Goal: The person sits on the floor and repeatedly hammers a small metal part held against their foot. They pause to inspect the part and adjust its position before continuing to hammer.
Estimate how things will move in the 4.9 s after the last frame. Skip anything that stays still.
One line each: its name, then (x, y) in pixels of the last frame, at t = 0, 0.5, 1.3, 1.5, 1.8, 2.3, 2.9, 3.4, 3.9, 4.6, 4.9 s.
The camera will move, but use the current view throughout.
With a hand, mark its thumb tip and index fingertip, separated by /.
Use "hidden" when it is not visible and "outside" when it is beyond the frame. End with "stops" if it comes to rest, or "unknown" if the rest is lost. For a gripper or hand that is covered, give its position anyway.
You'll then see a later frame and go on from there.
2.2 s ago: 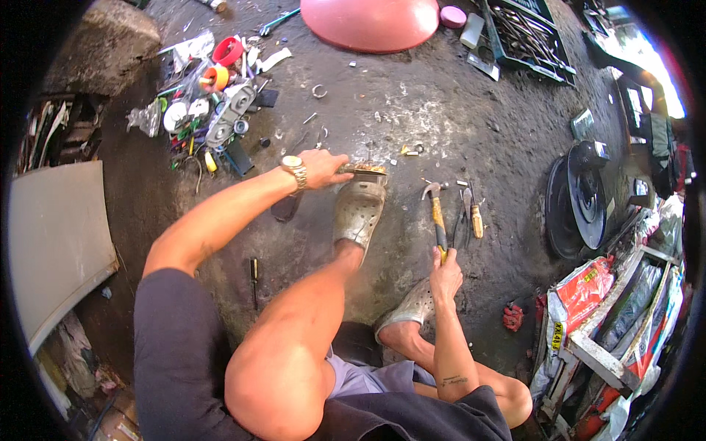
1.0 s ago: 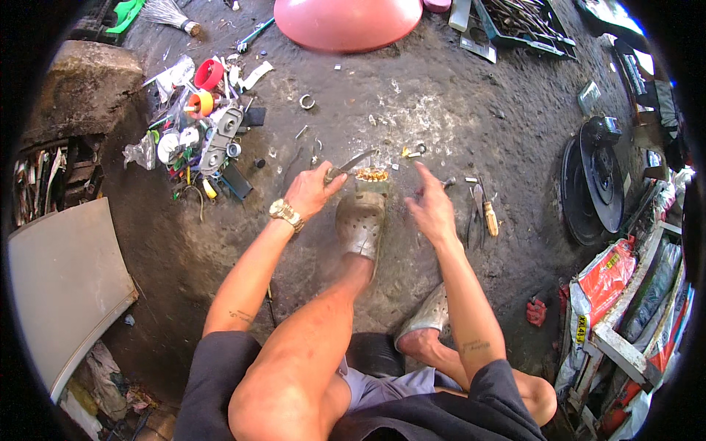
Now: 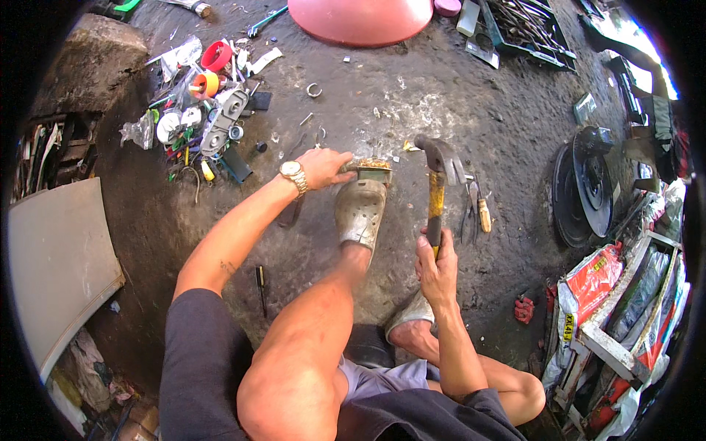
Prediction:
claw hammer with yellow and black handle: (436, 196) (392, 213) (397, 207) (435, 185) (415, 189) (448, 211) (448, 205) stops
small motor with copper windings: (373, 170) (373, 170) (373, 170) (373, 170) (373, 170) (373, 170) (371, 175) (386, 194) (408, 216) (512, 428) outside
steel knife blade: (367, 165) (362, 169) (371, 163) (367, 164) (373, 160) (347, 152) (348, 166) (349, 170) stops
wrapped knife handle: (344, 168) (344, 171) (351, 165) (346, 166) (351, 164) (325, 171) hidden hidden hidden hidden hidden
left hand: (353, 176)/(343, 163) (356, 174)/(347, 158) (359, 174)/(350, 158) (356, 174)/(348, 158) (355, 176)/(351, 156) (347, 174)/(334, 163) (363, 181)/(342, 176) (377, 212)/(374, 175) (400, 236)/(403, 193) (465, 365)/(518, 274) outside/(487, 432)
right hand: (419, 241)/(423, 234) (402, 238)/(411, 236) (404, 239)/(414, 240) (416, 235)/(420, 234) (408, 230)/(414, 230) (448, 245)/(463, 237) (366, 149)/(375, 149) (393, 178)/(398, 180) (418, 209)/(419, 202) (574, 339)/(597, 292) (437, 432)/(447, 400)

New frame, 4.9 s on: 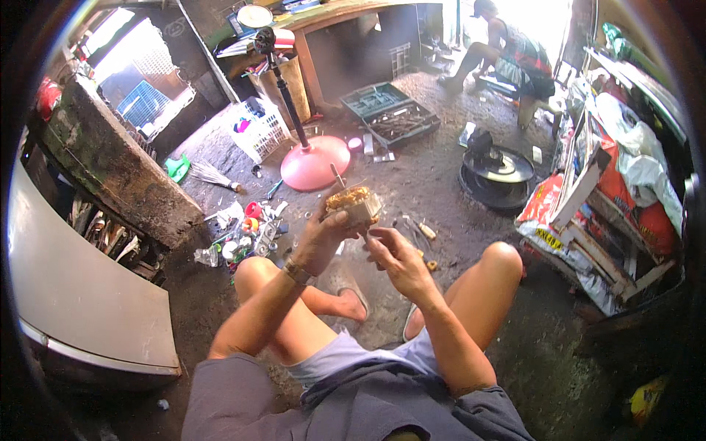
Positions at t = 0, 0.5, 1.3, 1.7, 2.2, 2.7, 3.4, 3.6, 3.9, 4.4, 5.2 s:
claw hammer with yellow and black handle: (417, 250) (417, 250) (417, 250) (417, 250) (417, 250) (417, 250) (401, 239) (408, 248) (413, 254) (359, 209) (364, 211)
small motor with copper windings: (353, 207) (359, 262) (363, 247) (362, 243) (355, 238) (353, 233) (349, 227) (349, 227) (354, 239) (353, 237) (351, 233)
left hand: (341, 213)/(344, 186) (354, 259)/(361, 252) (364, 254)/(361, 263) (369, 254)/(355, 251) (357, 253)/(352, 241) (347, 251)/(340, 232) (318, 196)/(311, 187) (331, 238)/(326, 233) (352, 246)/(347, 247) (355, 243)/(352, 247) (355, 241)/(354, 247)
right hand: (370, 242)/(369, 231) (371, 279)/(372, 283) (374, 265)/(376, 269) (371, 262)/(378, 263) (370, 262)/(368, 260) (380, 260)/(383, 259) (397, 240)/(398, 240) (408, 245)/(410, 245) (413, 252)/(411, 241) (354, 206)/(351, 203) (352, 211)/(354, 212)

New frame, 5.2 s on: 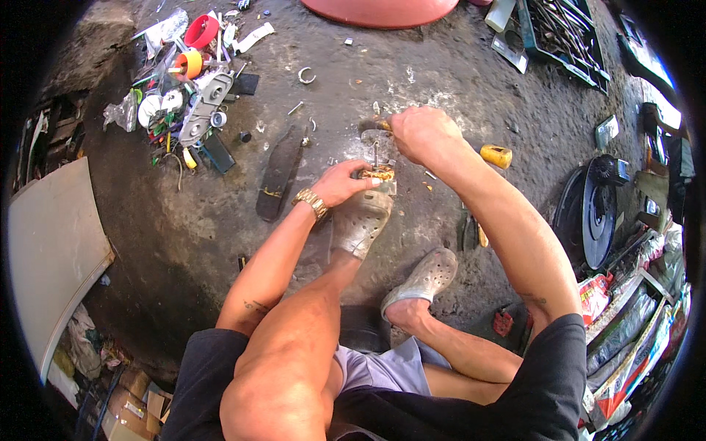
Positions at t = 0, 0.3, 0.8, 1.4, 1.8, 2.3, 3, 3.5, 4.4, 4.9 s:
claw hammer with yellow and black handle: (425, 139) (425, 148) (460, 204) (462, 229) (464, 251) (465, 284) stops
steel knife blade: hidden hidden (340, 171) (385, 306) outside outside outside outside outside (511, 433)
wrapped knife handle: hidden hidden (321, 194) (280, 420) hidden hidden outside outside outside outside
left hand: (377, 183)/(369, 172) (377, 183)/(369, 172) (328, 196)/(316, 173) (326, 315)/(313, 295) outside outside outside outside outside outside
right hand: (406, 140)/(407, 137) (410, 143)/(407, 140) (453, 229)/(469, 211) (426, 361)/(463, 294) outside outside outside outside outside outside

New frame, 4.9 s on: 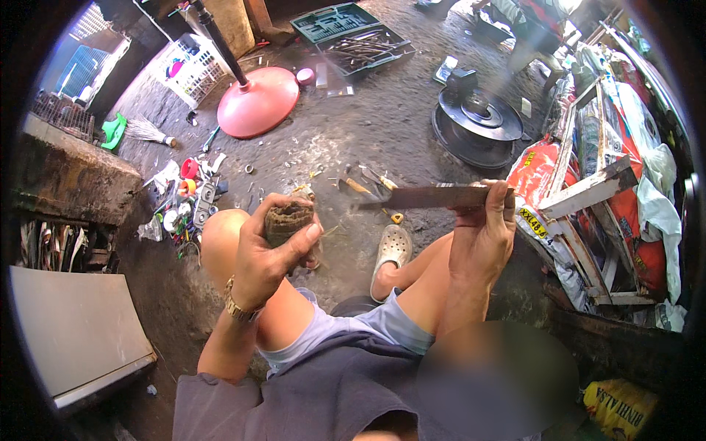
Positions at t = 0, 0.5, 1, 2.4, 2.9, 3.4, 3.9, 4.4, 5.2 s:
steel knife blade: (432, 197) (409, 185) (409, 211) (377, 250) (372, 256) (376, 250) (377, 250) (358, 234) (359, 246)
wrapped knife handle: (288, 223) (298, 242) (324, 255) (328, 301) (333, 304) (334, 287) (336, 281) (320, 281) (321, 276)
left hand: (318, 231)/(311, 211) (331, 256)/(319, 226) (347, 282)/(345, 261) (346, 310)/(353, 306) (359, 311)/(363, 301) (337, 302)/(347, 282) (341, 293)/(350, 281) (319, 273)/(339, 284) (330, 288)/(333, 278)
right hand: (507, 190)/(491, 187) (460, 204)/(447, 199) (382, 237)/(387, 222) (399, 210)/(398, 218) (384, 229)/(383, 234) (392, 229)/(390, 238) (390, 230)/(390, 242) (382, 193)/(380, 227) (378, 206)/(375, 225)

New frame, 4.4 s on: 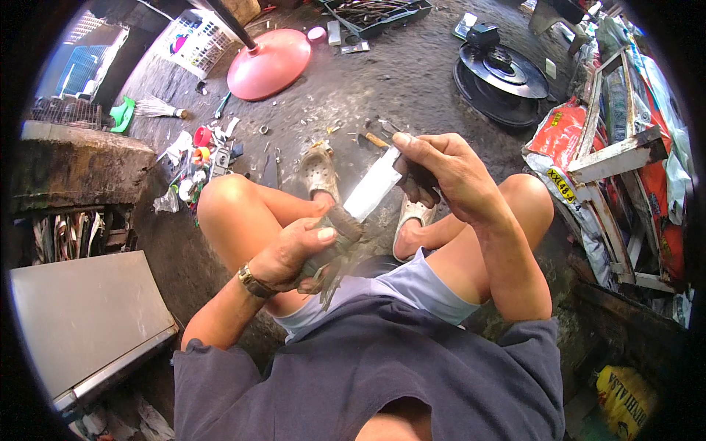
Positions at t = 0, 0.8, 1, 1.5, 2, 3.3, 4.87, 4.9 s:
claw hammer with yellow and black handle: (377, 141) (377, 141) (377, 141) (377, 141) (392, 153) (376, 142) (346, 159) (343, 155)
steel knife blade: (374, 184) (375, 196) (347, 136) (298, 120) (323, 147) (324, 156) stops
wrapped knife handle: (334, 237) (335, 232) (304, 177) (276, 142) (303, 162) (306, 170) (321, 168) (319, 168)
left hand: (332, 228)/(355, 240) (345, 244)/(349, 234) (314, 201)/(321, 181) (288, 142)/(284, 141) (307, 163)/(303, 160) (310, 173)/(306, 170) (322, 172)/(321, 161) (321, 173)/(319, 162)
right hand: (399, 137)/(398, 176) (394, 150)/(393, 174) (363, 89)/(366, 116) (373, 131)/(379, 135) (402, 165)/(403, 149) (375, 172)/(381, 171) (356, 170)/(365, 167) (353, 170)/(363, 167)

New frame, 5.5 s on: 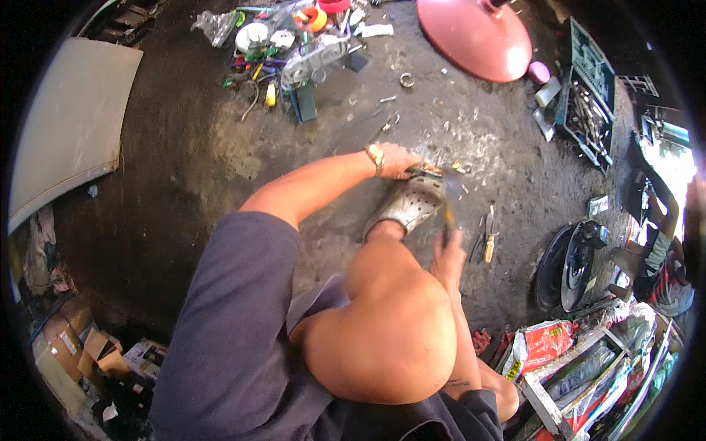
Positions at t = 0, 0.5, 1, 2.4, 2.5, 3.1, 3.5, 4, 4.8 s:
claw hammer with yellow and black handle: (449, 212) (454, 205) (474, 241) (444, 216) (469, 217) (445, 205) (462, 207) (462, 227) (467, 223)
right hand: (441, 236)/(448, 238) (439, 229)/(446, 234) (454, 259)/(457, 267) (437, 232)/(438, 233) (449, 233)/(447, 233) (437, 225)/(439, 228) (446, 227)/(446, 229) (446, 247)/(445, 251) (447, 243)/(449, 250)

